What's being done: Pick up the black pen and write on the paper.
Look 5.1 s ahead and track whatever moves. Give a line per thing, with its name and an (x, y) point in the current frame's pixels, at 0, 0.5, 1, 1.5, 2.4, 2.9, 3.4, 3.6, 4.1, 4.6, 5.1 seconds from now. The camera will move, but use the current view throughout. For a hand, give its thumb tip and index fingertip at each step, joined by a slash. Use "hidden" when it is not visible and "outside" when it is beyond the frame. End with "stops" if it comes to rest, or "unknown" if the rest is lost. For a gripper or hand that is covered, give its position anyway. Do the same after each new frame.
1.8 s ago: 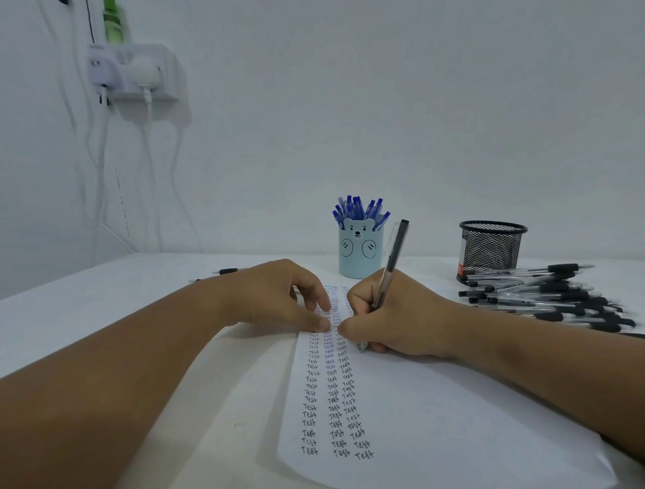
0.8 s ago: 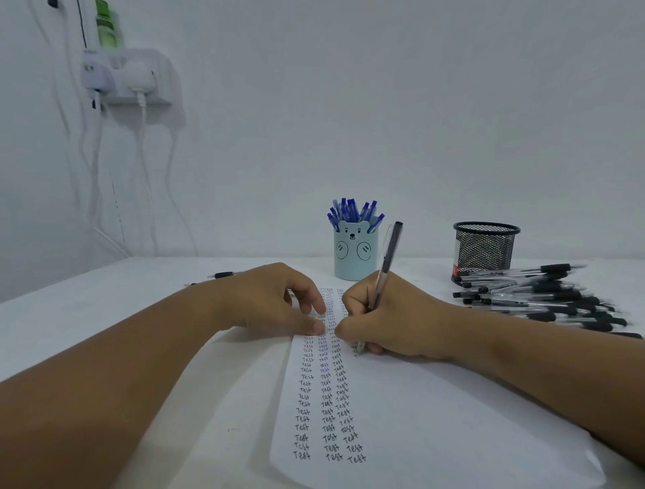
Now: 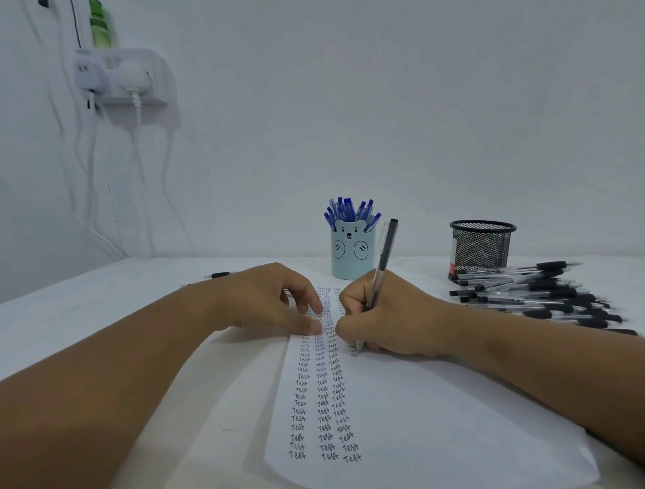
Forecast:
black retractable pen: (377, 283) (375, 285) (378, 284) (378, 284) (399, 253) (362, 260) (358, 273) (360, 271) (436, 235) hidden hidden
left hand: (324, 328)/(323, 313) (324, 328)/(323, 313) (326, 328)/(324, 313) (327, 327)/(325, 312) (327, 329)/(325, 314) (327, 329)/(326, 314) (327, 328)/(325, 314) (328, 317)/(323, 315) (332, 306)/(329, 304) (333, 304)/(336, 297) (333, 302)/(337, 294)
right hand: (344, 328)/(373, 322) (343, 329)/(371, 326) (346, 327)/(373, 324) (345, 328)/(374, 322) (350, 235)/(366, 293) (353, 262)/(356, 270) (346, 275)/(346, 280) (345, 274)/(331, 262) (436, 236)/(412, 234) (496, 245)/(469, 251) (496, 239)/(484, 245)

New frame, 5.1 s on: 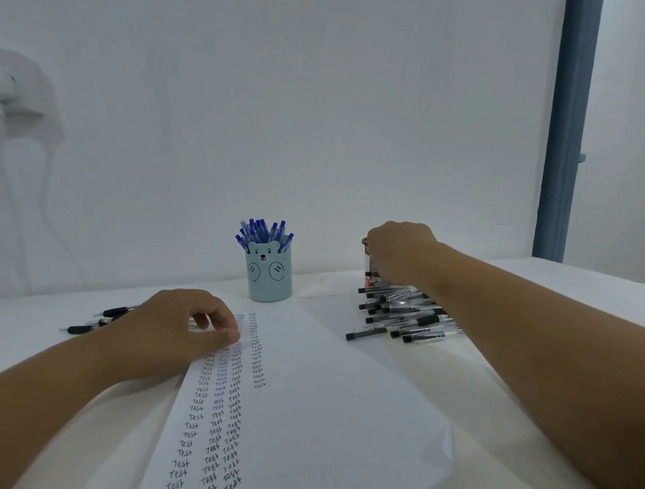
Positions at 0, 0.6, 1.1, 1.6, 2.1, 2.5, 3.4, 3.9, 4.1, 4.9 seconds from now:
black retractable pen: hidden hidden (161, 322) (154, 321) (127, 254) (113, 264) (142, 265) (198, 276) (218, 277) (288, 291)
left hand: (241, 331)/(245, 321) (238, 329)/(234, 332) (159, 329)/(174, 316) (173, 321)/(174, 319) (117, 244)/(129, 238) (54, 218)/(100, 254) (89, 213)/(128, 250) (180, 235)/(199, 257) (208, 245)/(224, 263) (230, 364)/(235, 334)
right hand: (395, 254)/(386, 259) (295, 281)/(297, 281) (244, 340)/(244, 339) (244, 341)/(246, 339) (245, 341)/(245, 339) (244, 341)/(246, 339) (243, 341)/(244, 339) (257, 311)/(259, 288) (250, 301)/(248, 287) (225, 318)/(259, 333)

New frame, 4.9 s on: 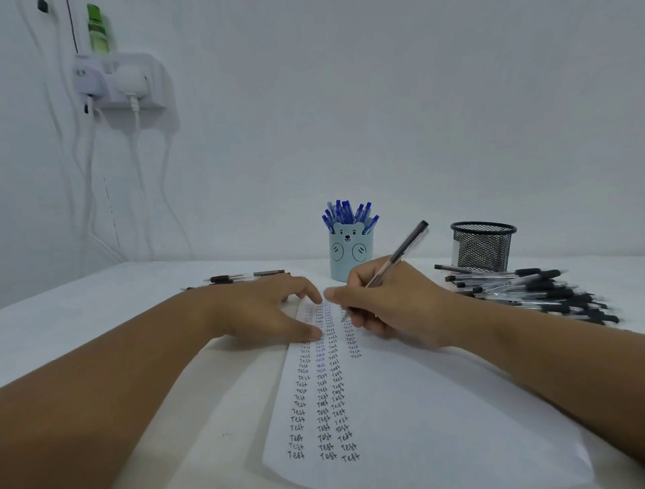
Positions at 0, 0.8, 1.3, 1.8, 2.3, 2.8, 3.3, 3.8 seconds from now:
black retractable pen: (385, 270) (379, 281) (372, 288) stops
left hand: (323, 334)/(324, 307) (330, 355)/(325, 312) (326, 353)/(324, 313) stops
right hand: (323, 291)/(355, 308) (342, 323)/(368, 326) (338, 330)/(364, 332) (337, 334)/(365, 334) (338, 331)/(367, 330) stops

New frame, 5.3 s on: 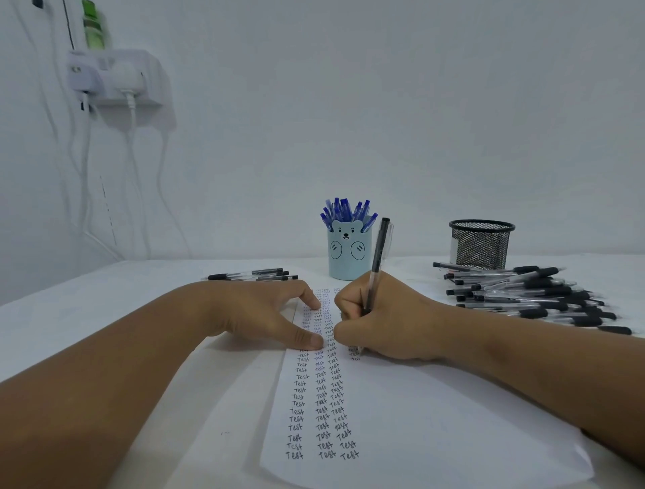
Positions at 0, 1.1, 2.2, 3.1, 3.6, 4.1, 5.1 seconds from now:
black retractable pen: (373, 285) (369, 285) (363, 255) (374, 274) (475, 259) (484, 262) (507, 270)
left hand: (323, 350)/(323, 311) (324, 351)/(322, 312) (323, 347)/(324, 309) (324, 343)/(325, 307) (328, 340)/(330, 307) (333, 339)/(335, 305) (246, 297)/(253, 298)
right hand: (341, 330)/(373, 324) (339, 331)/(371, 324) (364, 253)/(352, 268) (368, 274)/(352, 264) (480, 246)/(453, 256) (503, 242)/(485, 251) (343, 304)/(347, 314)

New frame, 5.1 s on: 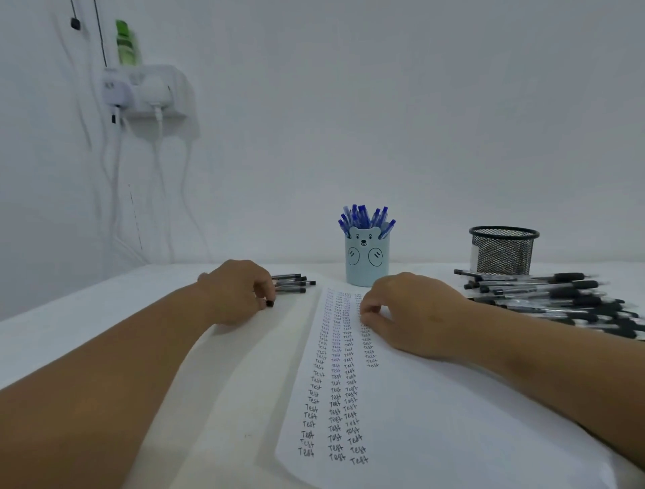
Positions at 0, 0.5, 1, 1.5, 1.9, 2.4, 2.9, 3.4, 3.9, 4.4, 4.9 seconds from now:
black retractable pen: (242, 297) (262, 256) (270, 260) (291, 262) (332, 269) (414, 259) (391, 292) (386, 295) stops
left hand: (265, 302)/(272, 303) (248, 215)/(253, 215) (242, 229)/(245, 226) (259, 228)/(267, 227) (301, 234)/(316, 230) (345, 342)/(350, 315) (342, 352)/(348, 319) stops
right hand: (362, 311)/(365, 321) (361, 312)/(365, 321) (361, 313)/(363, 319) (354, 279)/(355, 284) (350, 282)/(363, 292) (351, 277)/(381, 303) (343, 343)/(388, 332) (347, 347)/(378, 353) (347, 347)/(381, 349) (346, 346)/(387, 344) (347, 346)/(387, 345)

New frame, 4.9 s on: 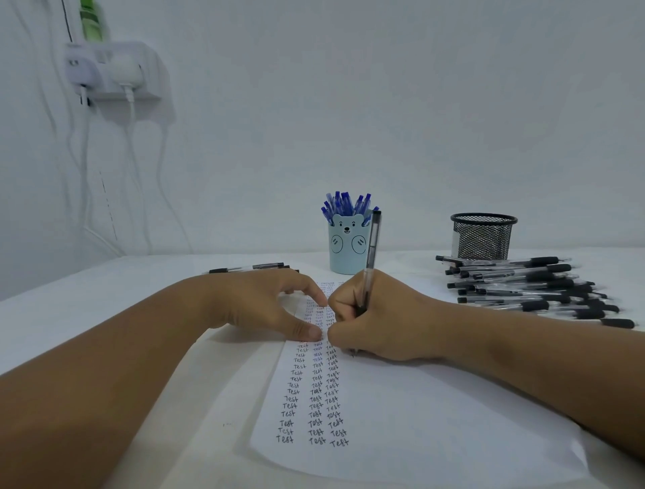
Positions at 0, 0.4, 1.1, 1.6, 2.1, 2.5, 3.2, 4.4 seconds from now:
black retractable pen: (367, 279) (369, 280) (371, 281) (370, 280) (367, 280) (394, 249) (367, 259) (408, 266)
left hand: (323, 338)/(330, 306) (324, 338)/(331, 306) (323, 337)/(332, 306) (323, 337)/(331, 305) (324, 338)/(331, 305) (324, 339)/(331, 306) (324, 337)/(333, 306) (329, 314)/(326, 304)
right hand: (329, 333)/(369, 330) (332, 332)/(372, 329) (336, 331)/(370, 329) (338, 332)/(371, 328) (336, 331)/(372, 326) (333, 268)/(368, 301) (357, 263)/(354, 265) (405, 264)/(392, 267)

